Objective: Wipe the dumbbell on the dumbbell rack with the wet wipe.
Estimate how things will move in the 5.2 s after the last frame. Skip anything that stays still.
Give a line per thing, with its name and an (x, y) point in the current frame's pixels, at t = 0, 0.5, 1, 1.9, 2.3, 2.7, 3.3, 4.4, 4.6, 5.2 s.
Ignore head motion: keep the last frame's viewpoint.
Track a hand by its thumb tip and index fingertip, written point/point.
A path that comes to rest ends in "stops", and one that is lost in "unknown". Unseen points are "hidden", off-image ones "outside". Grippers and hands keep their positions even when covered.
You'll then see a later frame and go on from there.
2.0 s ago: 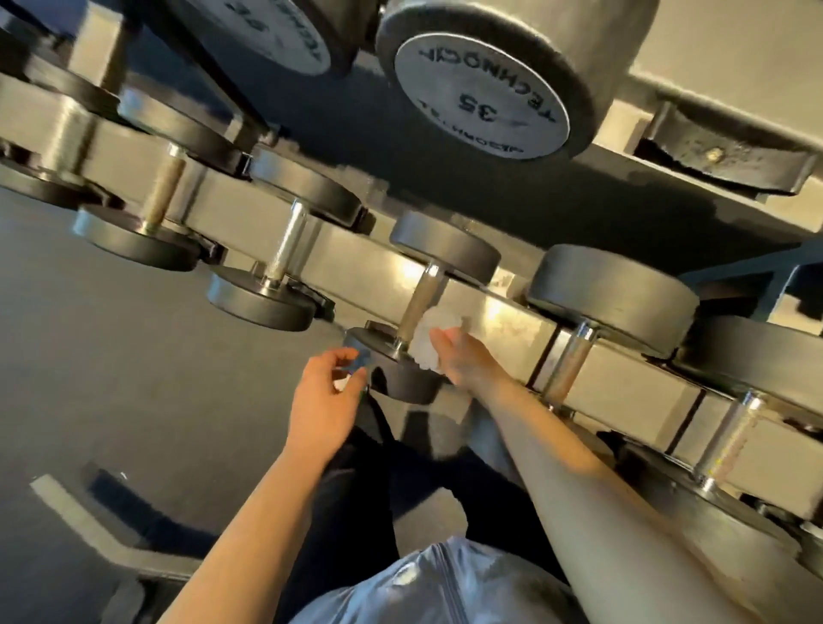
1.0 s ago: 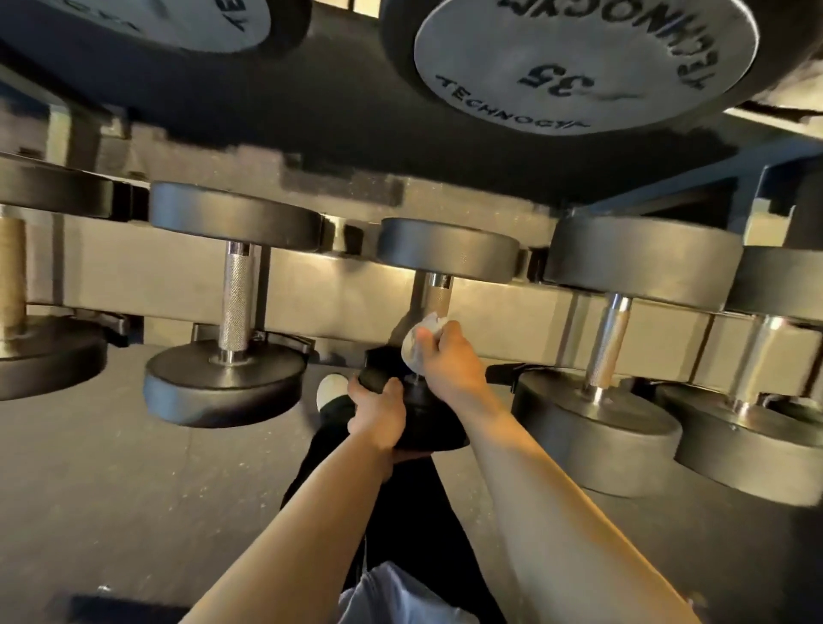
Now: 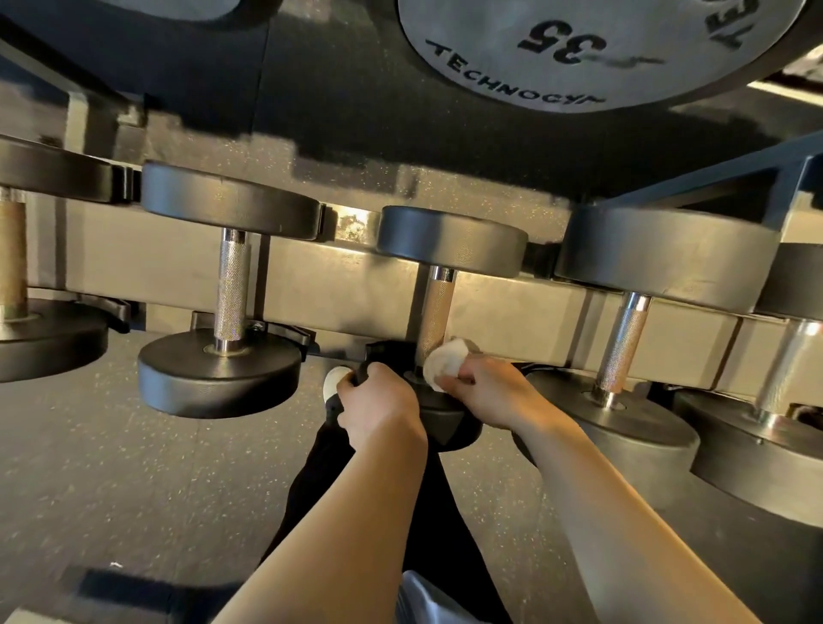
white wet wipe: (445, 363) (440, 366) (420, 377) (453, 367) (448, 357) (437, 373) (432, 370) (436, 301) (428, 326) (433, 330)
right hand: (436, 373)/(445, 385) (443, 382)/(430, 385) (440, 387)/(419, 400) (471, 379)/(459, 391) (452, 371)/(449, 377) (457, 390)/(448, 409) (446, 391)/(434, 400) (421, 306)/(442, 307) (425, 340)/(446, 337) (446, 334)/(450, 337)

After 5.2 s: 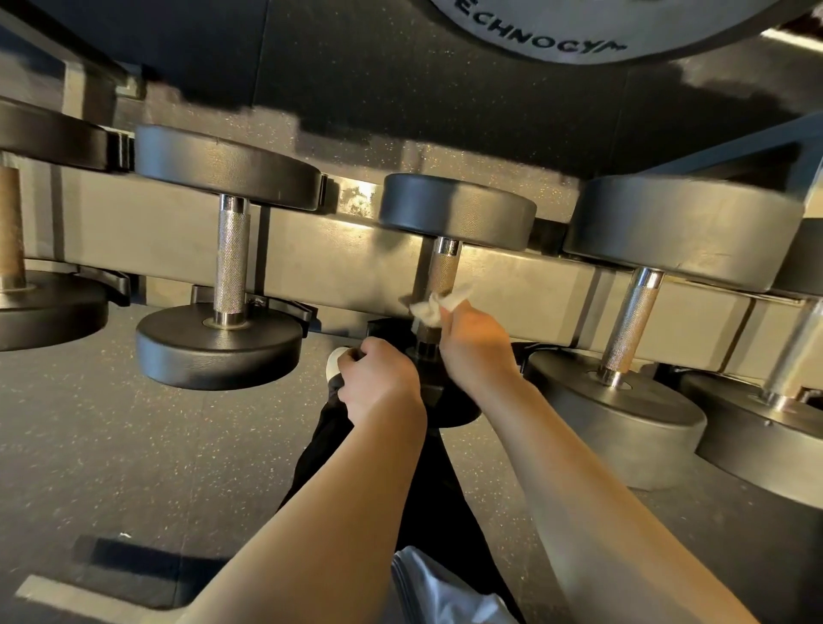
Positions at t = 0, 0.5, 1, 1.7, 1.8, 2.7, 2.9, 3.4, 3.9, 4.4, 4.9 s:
white wet wipe: (437, 306) (446, 267) (441, 265) (452, 259) (446, 261) (433, 274) (434, 297) (430, 275) (444, 256) (429, 259) (425, 244)
right hand: (451, 309)/(455, 313) (445, 258)/(437, 276) (460, 238)/(449, 260) (450, 251)/(450, 259) (431, 268)/(441, 258) (428, 277)/(420, 250) (428, 297)/(414, 294) (446, 267)/(431, 246) (439, 270)/(423, 258) (451, 252)/(437, 237) (440, 263)/(423, 247)

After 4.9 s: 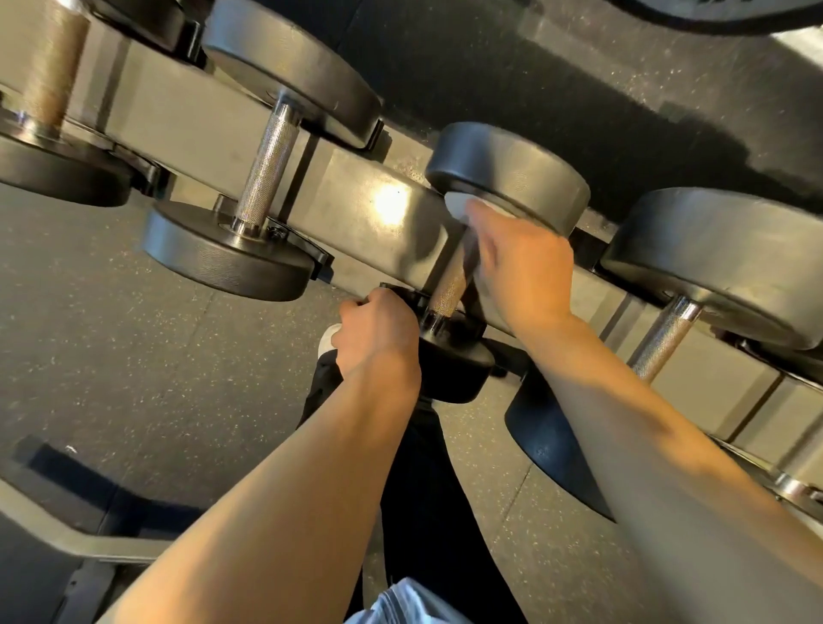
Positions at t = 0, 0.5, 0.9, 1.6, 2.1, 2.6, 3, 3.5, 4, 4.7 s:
white wet wipe: (464, 206) (502, 270) (497, 233) (502, 225) (495, 239) (497, 227) (485, 218) (500, 245) (484, 303) (488, 285)
left hand: (369, 302)/(362, 302) (369, 304)/(368, 306) (370, 306)/(368, 305) (369, 299)/(365, 306) (368, 300)/(361, 304) (368, 298)/(359, 304) (367, 294)/(353, 303) (371, 276)/(356, 266) (488, 281)/(494, 282) (447, 256)/(448, 247)
right hand: (474, 229)/(461, 210) (518, 263)/(522, 223) (497, 250)/(491, 207) (484, 230)/(503, 227) (490, 222)/(501, 220) (469, 247)/(471, 210) (454, 248)/(462, 191) (486, 250)/(500, 222) (478, 318)/(496, 264) (535, 276)/(553, 290)

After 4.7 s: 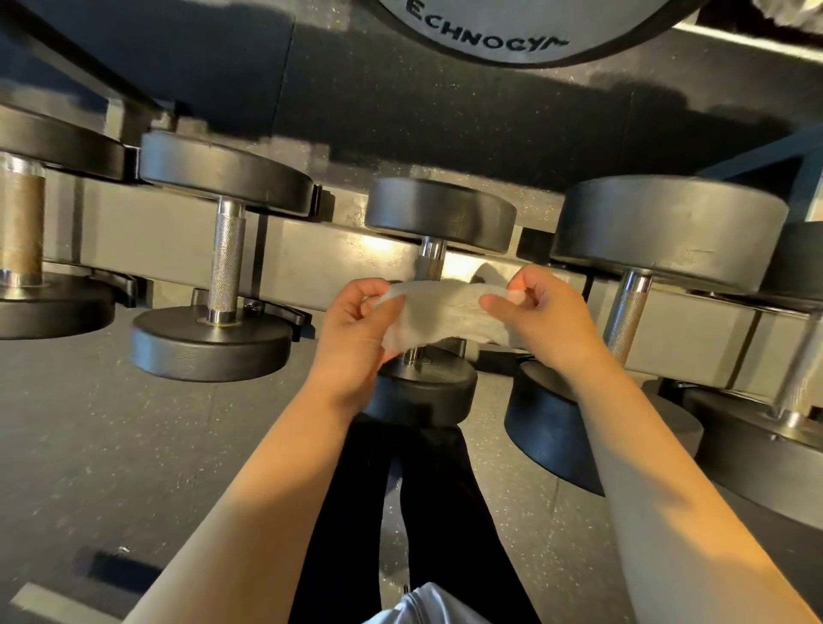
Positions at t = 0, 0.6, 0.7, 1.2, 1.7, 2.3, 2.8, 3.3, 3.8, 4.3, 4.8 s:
white wet wipe: (444, 314) (479, 338) (473, 310) (444, 306) (425, 316) (456, 292) (433, 284) (441, 331) (456, 319) (415, 285) (446, 324)
left hand: (400, 298)/(396, 292) (487, 328)/(499, 335) (494, 349)/(510, 327) (359, 314)/(357, 320) (358, 315)/(368, 328) (346, 307)/(362, 327) (350, 306)/(370, 331) (353, 298)/(374, 333) (348, 301)/(367, 330) (347, 305)/(369, 323) (366, 314)/(375, 320)
right hand: (485, 294)/(504, 302) (474, 283)/(443, 318) (470, 297)/(449, 322) (451, 255)/(424, 279) (424, 286)/(416, 308) (471, 266)/(459, 270) (431, 258)/(408, 274) (421, 327)/(417, 337) (454, 299)/(447, 303) (436, 242)/(412, 269) (461, 293)/(442, 303)

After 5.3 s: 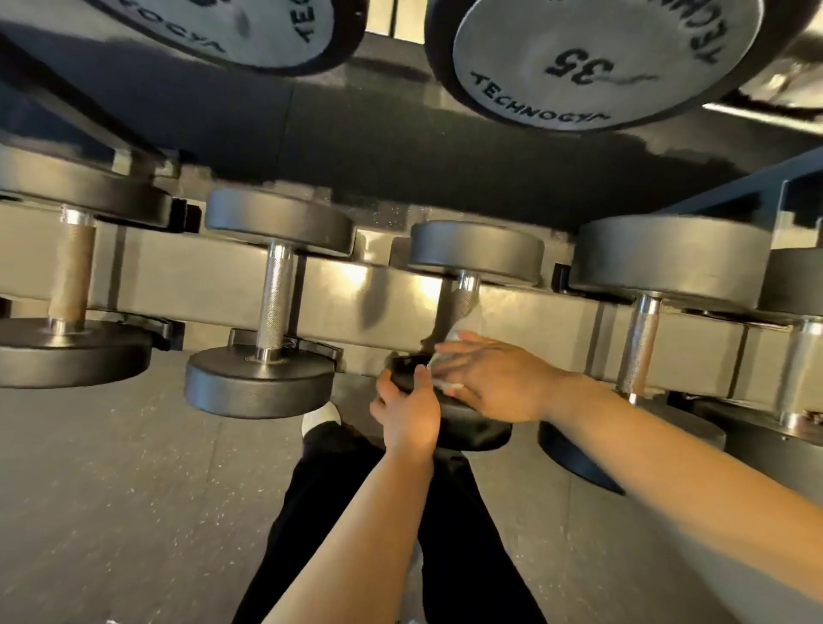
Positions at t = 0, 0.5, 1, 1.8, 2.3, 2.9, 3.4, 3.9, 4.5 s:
white wet wipe: (453, 350) (462, 319) (560, 345) (531, 308) (498, 304) (470, 348) (479, 327) (494, 334) (498, 333)
left hand: (415, 366)/(388, 371) (398, 380)/(386, 371) (393, 383)/(379, 374) stops
right hand: (444, 383)/(423, 368) (460, 317)/(459, 298) (592, 316)/(579, 312) (553, 312)/(538, 310) (477, 317)/(467, 316) (471, 347)/(458, 335) (483, 305)/(463, 304) (505, 282)/(485, 283) (500, 308)/(483, 317)

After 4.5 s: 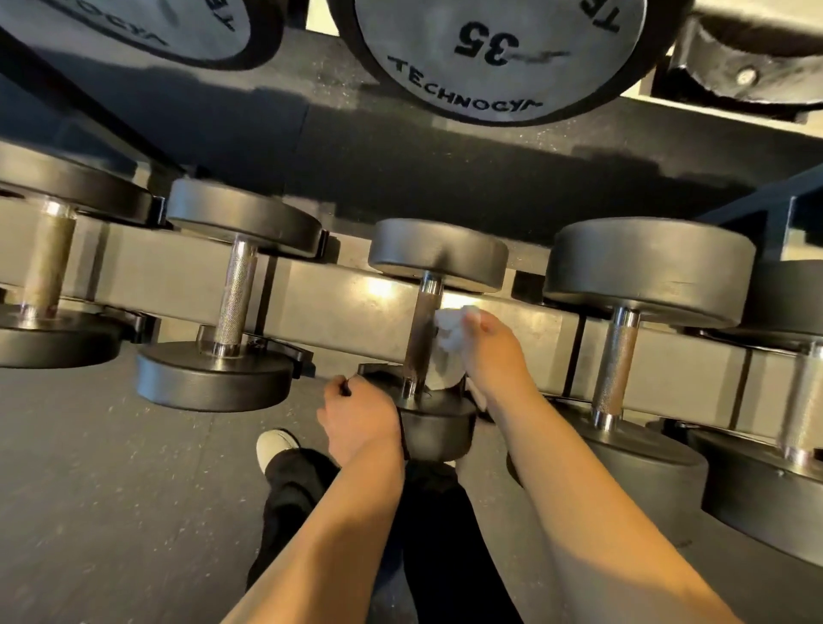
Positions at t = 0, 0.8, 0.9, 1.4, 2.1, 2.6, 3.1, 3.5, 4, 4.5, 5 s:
white wet wipe: (454, 338) (212, 360) (189, 366) (180, 357) (197, 288) (258, 334) (231, 279) (219, 295) (218, 326) (244, 268) (237, 260)
left hand: (345, 382)/(340, 373) (225, 347)/(224, 317) (190, 343)/(184, 329) (173, 341)/(165, 332) (185, 326)/(183, 283) (176, 295)/(172, 303) (167, 331)/(168, 334) stops
right hand: (454, 312)/(441, 322) (236, 324)/(211, 328) (184, 333)/(180, 327) (190, 360)/(192, 313) (220, 261)/(191, 272) (276, 305)/(268, 286) (226, 294)/(223, 276) (219, 323)/(209, 310) (226, 345)/(207, 351) (240, 251)/(244, 260) (244, 256)/(249, 252)

